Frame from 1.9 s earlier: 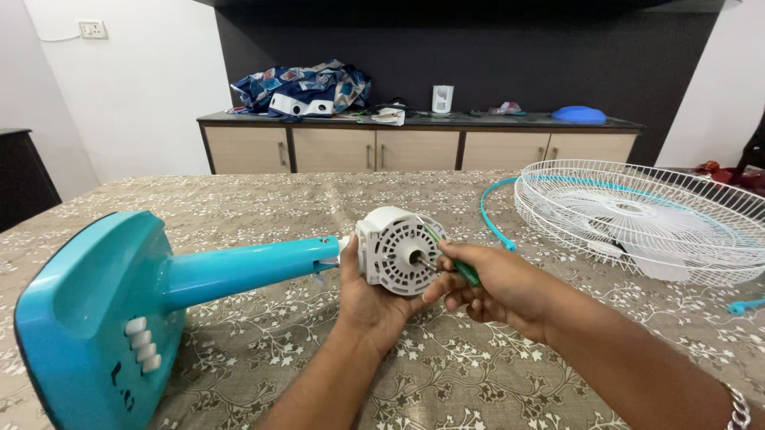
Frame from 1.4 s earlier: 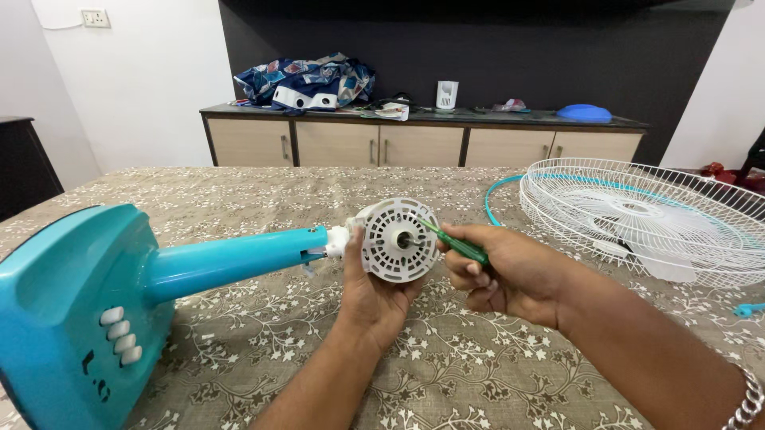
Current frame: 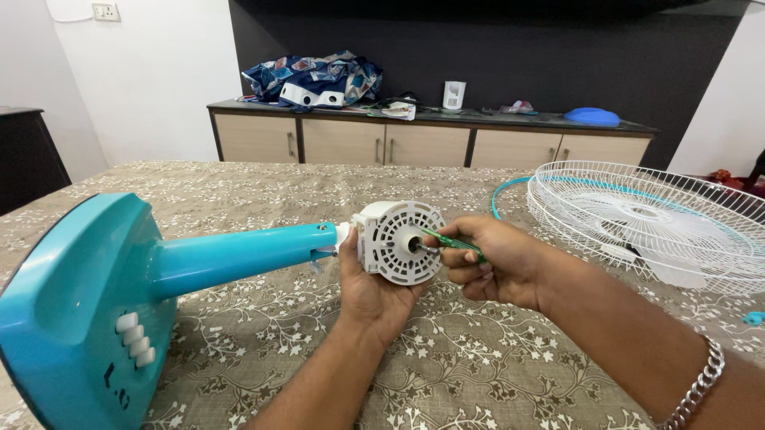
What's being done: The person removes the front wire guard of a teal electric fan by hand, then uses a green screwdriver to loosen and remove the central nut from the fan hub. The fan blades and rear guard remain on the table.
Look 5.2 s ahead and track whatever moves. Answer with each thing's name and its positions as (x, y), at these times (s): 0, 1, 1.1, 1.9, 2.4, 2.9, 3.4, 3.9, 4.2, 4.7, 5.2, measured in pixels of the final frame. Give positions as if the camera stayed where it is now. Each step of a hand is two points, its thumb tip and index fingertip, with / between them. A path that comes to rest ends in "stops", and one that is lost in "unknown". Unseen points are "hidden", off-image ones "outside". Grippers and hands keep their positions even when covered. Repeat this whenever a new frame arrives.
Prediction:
green screwdriver: (453, 242) (450, 239) (452, 238) (434, 233) hidden hidden hidden (422, 230) (428, 233) (460, 225) (450, 236)
left hand: (345, 227)/(399, 214) (352, 226)/(400, 216) (353, 226)/(401, 215) (344, 225)/(402, 219) (361, 227)/(410, 221) (361, 226)/(407, 220) (359, 227)/(409, 220) (356, 226)/(406, 219) stops
right hand: (447, 229)/(427, 244) (447, 228)/(426, 244) (448, 227)/(426, 243) (439, 239)/(419, 244) (432, 226)/(436, 242) (435, 226)/(435, 217) (433, 225)/(442, 224) (434, 242)/(433, 228) (438, 238)/(440, 226) (455, 211)/(446, 238) (444, 222)/(435, 244)

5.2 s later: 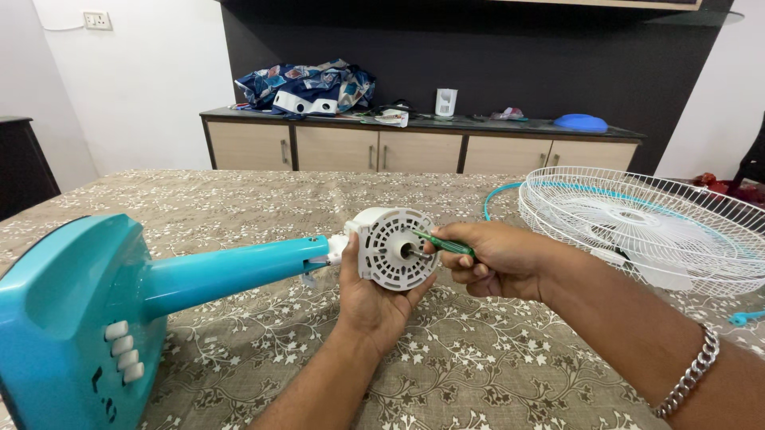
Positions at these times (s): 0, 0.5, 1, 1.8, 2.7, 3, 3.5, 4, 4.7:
green screwdriver: (445, 244) (443, 245) (441, 245) (439, 234) hidden hidden (422, 234) (446, 251) hidden
right hand: (438, 230)/(429, 252) (436, 231)/(429, 253) (434, 233)/(431, 253) (424, 232)/(426, 253) (420, 232)/(437, 237) (423, 227)/(426, 224) (429, 244)/(435, 244) (427, 243)/(438, 268) (421, 237)/(437, 261)

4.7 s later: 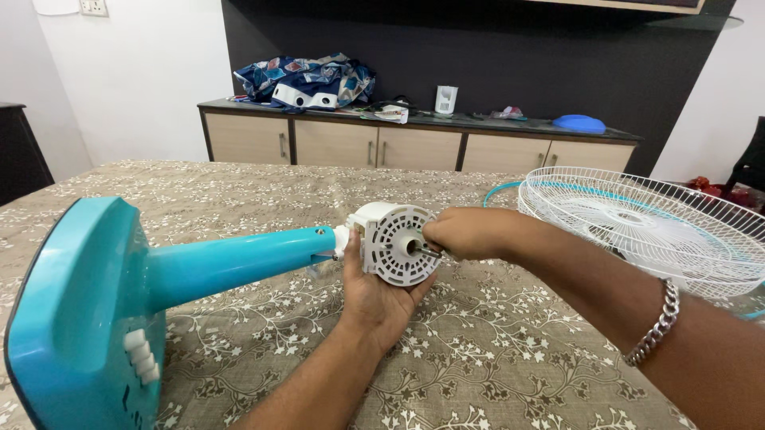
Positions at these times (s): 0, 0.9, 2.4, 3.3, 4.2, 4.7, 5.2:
right hand: (424, 233)/(440, 258) (429, 233)/(446, 240) (442, 234)/(433, 237) (425, 231)/(427, 245) (424, 228)/(432, 237) (435, 228)/(429, 242) (428, 228)/(427, 242)

